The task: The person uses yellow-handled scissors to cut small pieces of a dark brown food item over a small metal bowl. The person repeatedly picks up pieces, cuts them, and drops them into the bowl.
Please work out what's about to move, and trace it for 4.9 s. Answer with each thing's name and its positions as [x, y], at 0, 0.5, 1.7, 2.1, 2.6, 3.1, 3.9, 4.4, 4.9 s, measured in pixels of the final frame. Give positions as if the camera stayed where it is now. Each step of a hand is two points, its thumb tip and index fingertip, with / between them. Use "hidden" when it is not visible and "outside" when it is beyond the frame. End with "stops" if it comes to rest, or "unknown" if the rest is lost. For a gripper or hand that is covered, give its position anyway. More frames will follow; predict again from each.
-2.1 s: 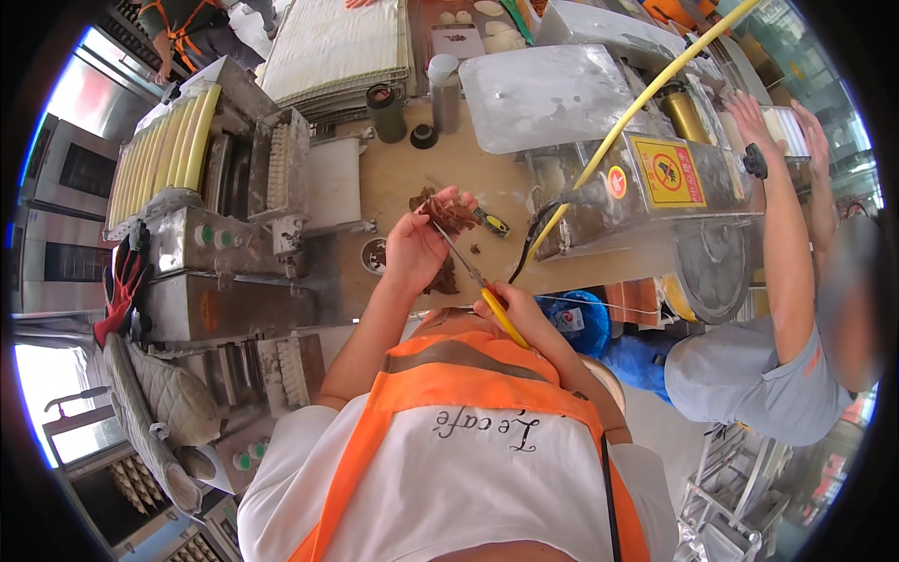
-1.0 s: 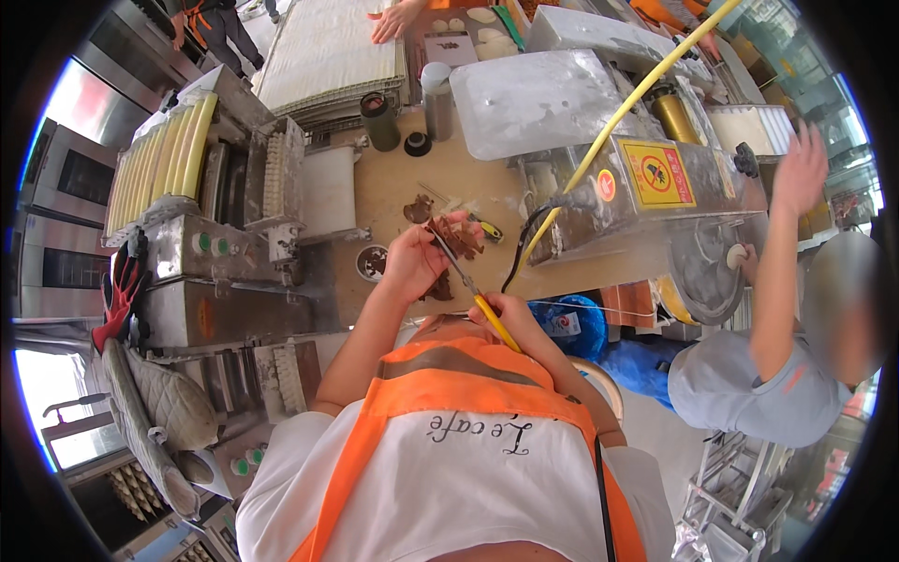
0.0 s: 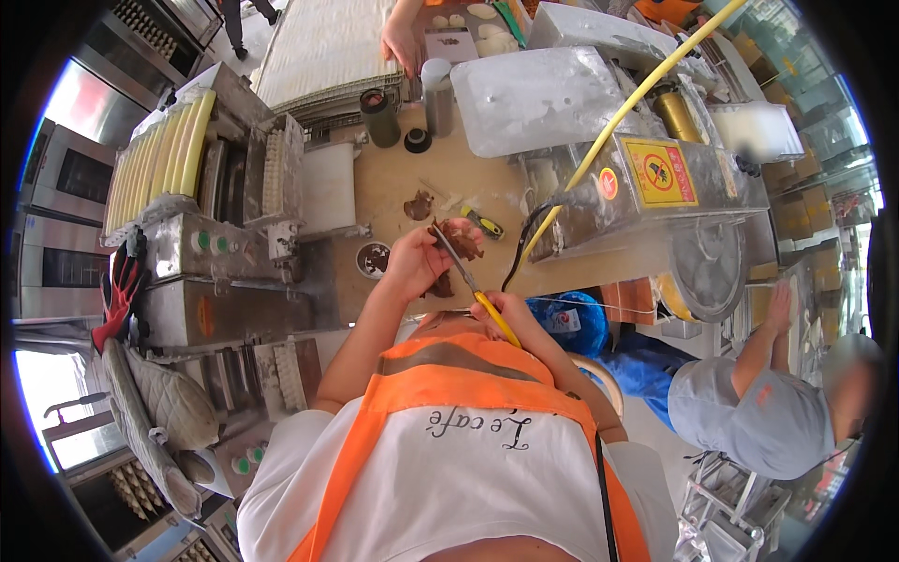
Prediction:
yellow-handled scissors: [475, 288] [470, 286] [462, 245] [465, 238] stops
dark brown food piece: [458, 240] [454, 244] [441, 263] [454, 278] [453, 278] [453, 282] [457, 285] [457, 285] [458, 277]
left hand: [435, 236]/[466, 225] [433, 233]/[452, 230] [433, 255]/[445, 244] [446, 264]/[458, 249] [453, 272]/[462, 249] [448, 275]/[462, 251] [455, 274]/[468, 260] [449, 270]/[468, 270] [459, 273]/[465, 279]
right hand: [470, 308]/[475, 315] [466, 296]/[465, 305] [460, 261]/[467, 247] [458, 262]/[467, 249] [455, 265]/[461, 253] [457, 264]/[461, 252] [456, 269]/[463, 255] [461, 261]/[468, 252] [457, 259]/[464, 248]

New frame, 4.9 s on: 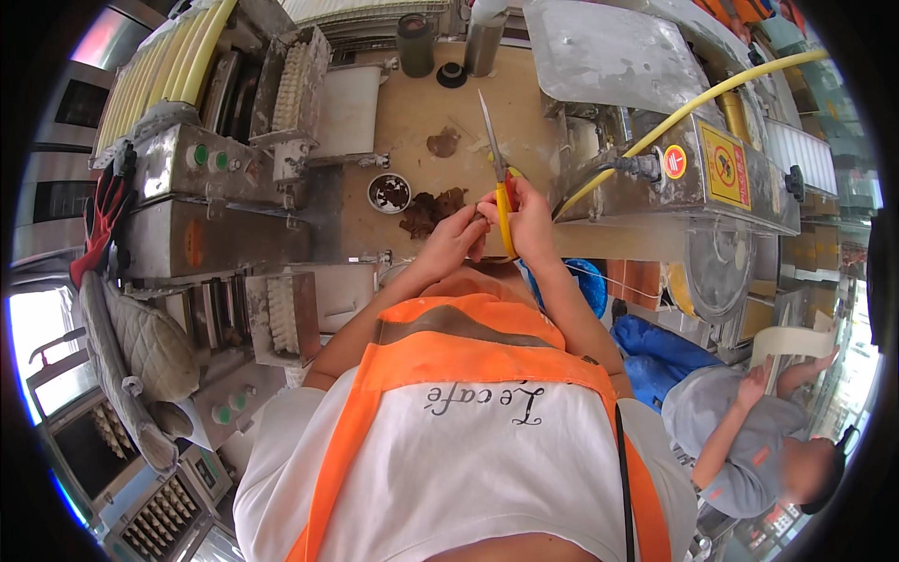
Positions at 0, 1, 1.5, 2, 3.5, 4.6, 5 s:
yellow-handled scissors: [500, 178] [468, 186] [444, 186] [434, 194] [444, 235] [443, 222] [426, 208]
dark brown food piece: [480, 225] [451, 232] [427, 226] [421, 229] [386, 203] [392, 206] [417, 225]
left hand: [482, 220]/[486, 228] [449, 220]/[461, 228] [421, 223]/[430, 235] [410, 222]/[426, 232] [385, 207]/[392, 214] [395, 203]/[398, 216] [417, 223]/[427, 227]
right hand: [483, 205]/[492, 195] [450, 213]/[455, 199] [429, 222]/[439, 208] [423, 219]/[427, 205] [446, 255]/[459, 250] [442, 242]/[453, 231] [416, 226]/[418, 208]

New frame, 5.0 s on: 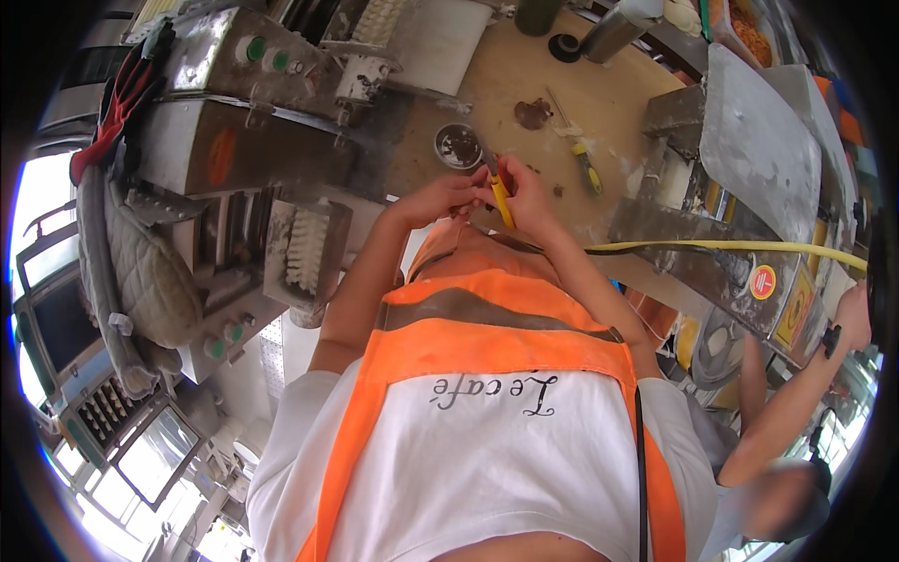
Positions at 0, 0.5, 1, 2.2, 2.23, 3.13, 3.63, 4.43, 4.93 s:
yellow-handled scissors: [494, 177] [493, 168] [493, 167] [497, 208] [496, 208] [504, 191] [502, 157] [488, 161] [506, 167]
dark brown food piece: [478, 191] [479, 194] [474, 187] [454, 157] [454, 159] [453, 153] [482, 183] [477, 193] [460, 165]
left hand: [479, 189]/[487, 196] [477, 186]/[492, 189] [476, 176]/[490, 184] [449, 157]/[455, 167] [450, 158]/[455, 168] [460, 160]/[462, 169] [481, 192]/[485, 187] [472, 187]/[485, 195] [460, 166]/[465, 177]
right hand: [477, 193]/[485, 173] [484, 181]/[489, 170] [488, 184]/[488, 161] [491, 233]/[516, 225] [491, 233]/[514, 226] [494, 213]/[509, 207] [485, 185]/[494, 173] [479, 180]/[483, 166] [488, 191]/[508, 184]

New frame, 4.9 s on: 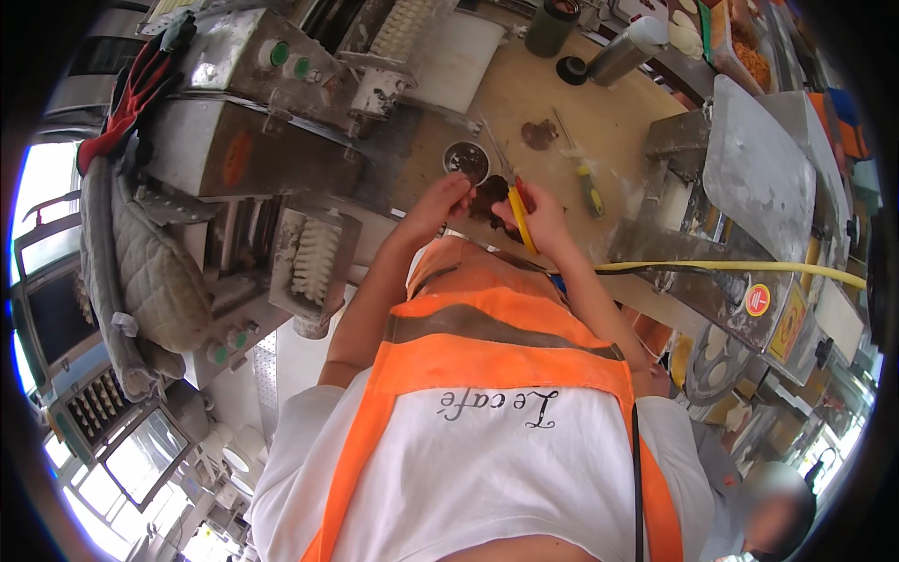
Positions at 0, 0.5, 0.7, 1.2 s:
yellow-handled scissors: [513, 187] [501, 224] stops
right hand: [494, 209]/[513, 203] [494, 244]/[513, 242] stops

